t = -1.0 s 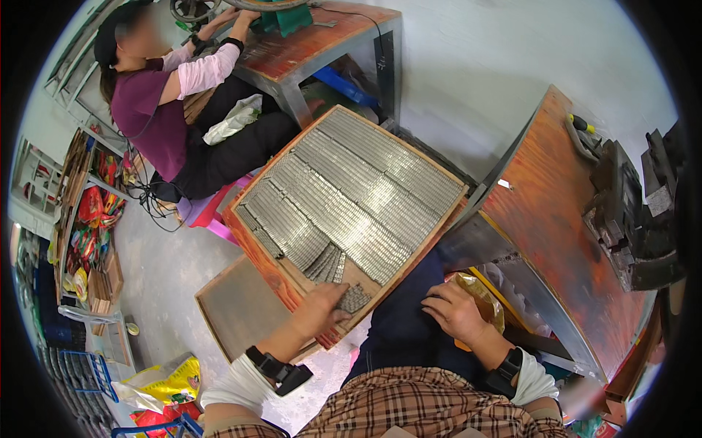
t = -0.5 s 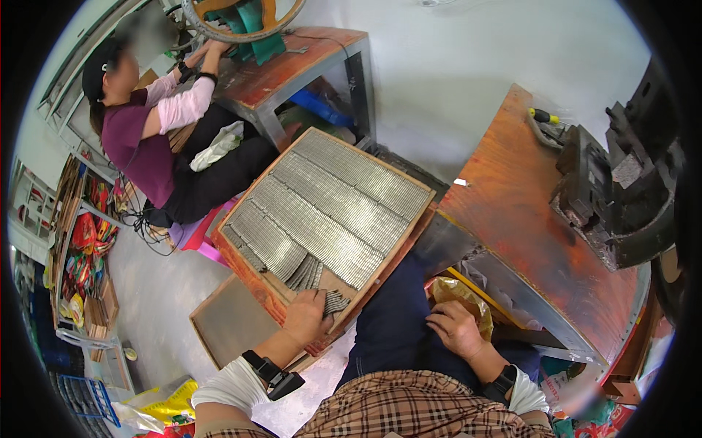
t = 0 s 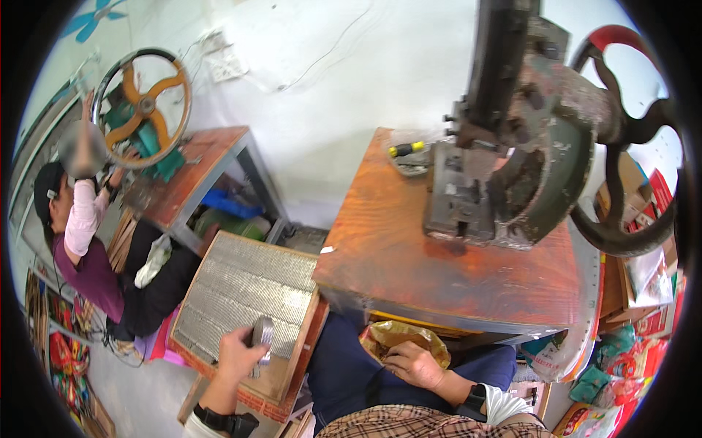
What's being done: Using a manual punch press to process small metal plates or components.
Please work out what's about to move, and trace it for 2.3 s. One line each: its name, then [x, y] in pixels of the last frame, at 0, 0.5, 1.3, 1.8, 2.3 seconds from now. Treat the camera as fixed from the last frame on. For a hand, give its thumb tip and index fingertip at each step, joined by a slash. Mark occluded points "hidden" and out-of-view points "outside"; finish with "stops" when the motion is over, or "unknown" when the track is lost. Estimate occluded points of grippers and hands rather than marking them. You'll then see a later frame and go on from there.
bunch of small metal plates: [262, 335] [452, 193] [453, 196] [464, 200] [467, 199]
left hand: [264, 344]/[257, 329] [461, 196]/[441, 190] [438, 180]/[443, 168] [442, 188]/[444, 167] [449, 195]/[453, 173]
right hand: [389, 368]/[388, 362] [434, 374]/[435, 367] [496, 248]/[497, 224] [483, 194]/[485, 171] [459, 213]/[487, 173]

